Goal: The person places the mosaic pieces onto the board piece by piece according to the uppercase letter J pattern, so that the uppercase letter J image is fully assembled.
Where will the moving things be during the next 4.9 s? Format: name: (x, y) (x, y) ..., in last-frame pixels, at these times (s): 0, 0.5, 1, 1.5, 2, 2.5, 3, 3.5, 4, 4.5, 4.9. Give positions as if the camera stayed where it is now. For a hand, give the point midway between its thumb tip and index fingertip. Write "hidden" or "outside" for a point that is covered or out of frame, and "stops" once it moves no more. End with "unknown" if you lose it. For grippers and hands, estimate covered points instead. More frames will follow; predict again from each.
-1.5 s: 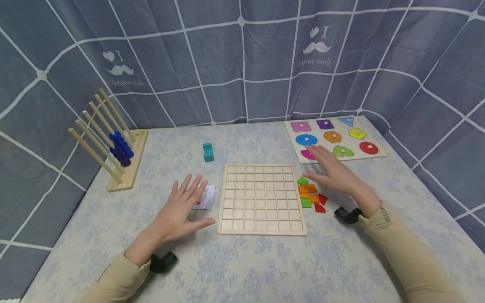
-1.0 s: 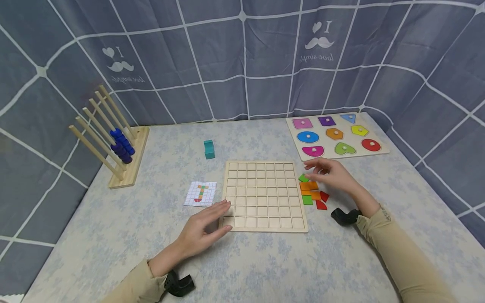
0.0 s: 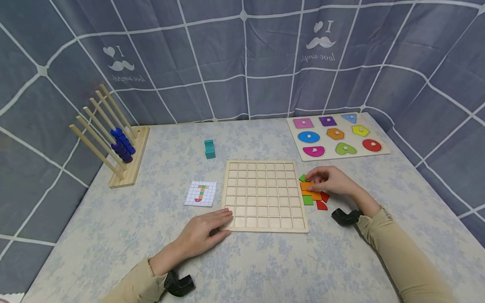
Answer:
orange square tile: (305, 186) (306, 185) (307, 185) (307, 184) (299, 183) (267, 173) (250, 177) stops
right hand: (305, 184) (306, 185) (306, 185) (306, 185) (298, 182) (266, 171) (249, 172) (249, 174) (269, 159) (290, 162) (298, 169)

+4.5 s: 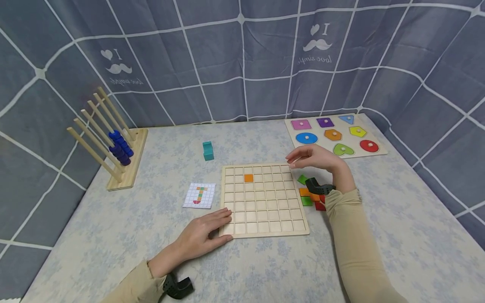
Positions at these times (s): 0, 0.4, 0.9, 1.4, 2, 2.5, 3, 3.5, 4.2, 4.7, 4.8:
green square tile: (302, 179) (302, 179) (302, 179) (302, 179) (302, 179) (302, 179) (303, 180) (302, 180) (301, 179) (291, 171) (285, 170)
right hand: (287, 163) (296, 170) (299, 173) (299, 174) (301, 176) (301, 177) (301, 178) (300, 179) (299, 179) (288, 171) (283, 169)

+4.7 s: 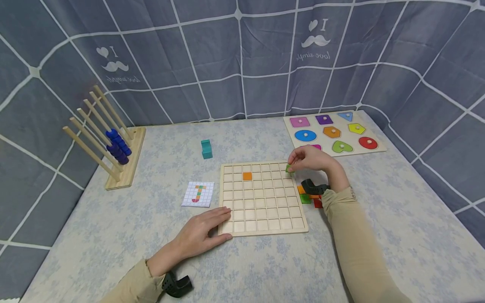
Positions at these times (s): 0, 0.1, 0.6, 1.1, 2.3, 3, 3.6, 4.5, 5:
green square tile: (289, 168) (284, 167) (260, 171) (256, 176) stops
right hand: (287, 168) (281, 166) (256, 167) (254, 173) (296, 165) (304, 175) (306, 180) (306, 184) (307, 184)

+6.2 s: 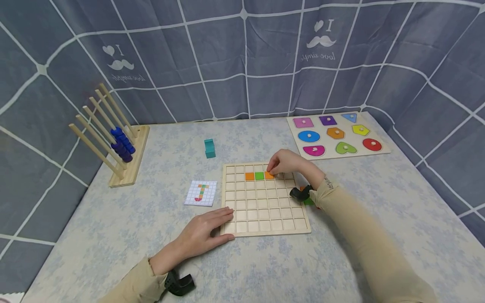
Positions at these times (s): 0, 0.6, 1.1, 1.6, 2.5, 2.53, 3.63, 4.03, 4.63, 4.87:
orange square tile: (305, 190) (305, 190) (305, 190) (305, 190) (305, 190) (305, 190) (307, 188) (284, 178) (261, 181) (260, 184)
right hand: (267, 173) (288, 163) (307, 172) (306, 185) (305, 188) (305, 188) (305, 188) (283, 177) (259, 179) (258, 181)

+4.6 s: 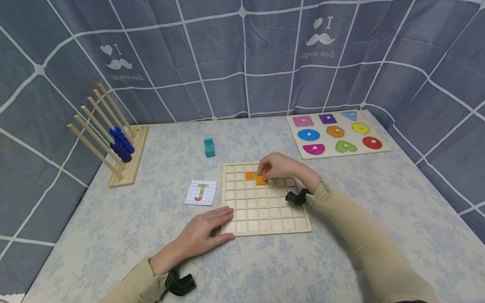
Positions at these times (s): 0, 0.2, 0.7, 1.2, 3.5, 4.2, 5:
right hand: (259, 178) (258, 180) (279, 165) (305, 172) (313, 193) stops

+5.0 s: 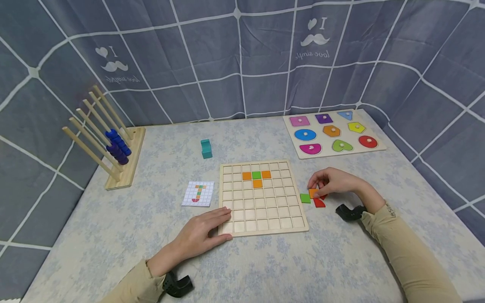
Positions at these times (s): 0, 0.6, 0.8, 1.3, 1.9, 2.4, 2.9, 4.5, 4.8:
orange square tile: (313, 193) (296, 183) (282, 184) (260, 198) (260, 203) stops
right hand: (310, 193) (297, 184) (281, 183) (258, 195) (261, 201) (285, 191) (297, 189) (301, 196) (302, 197)

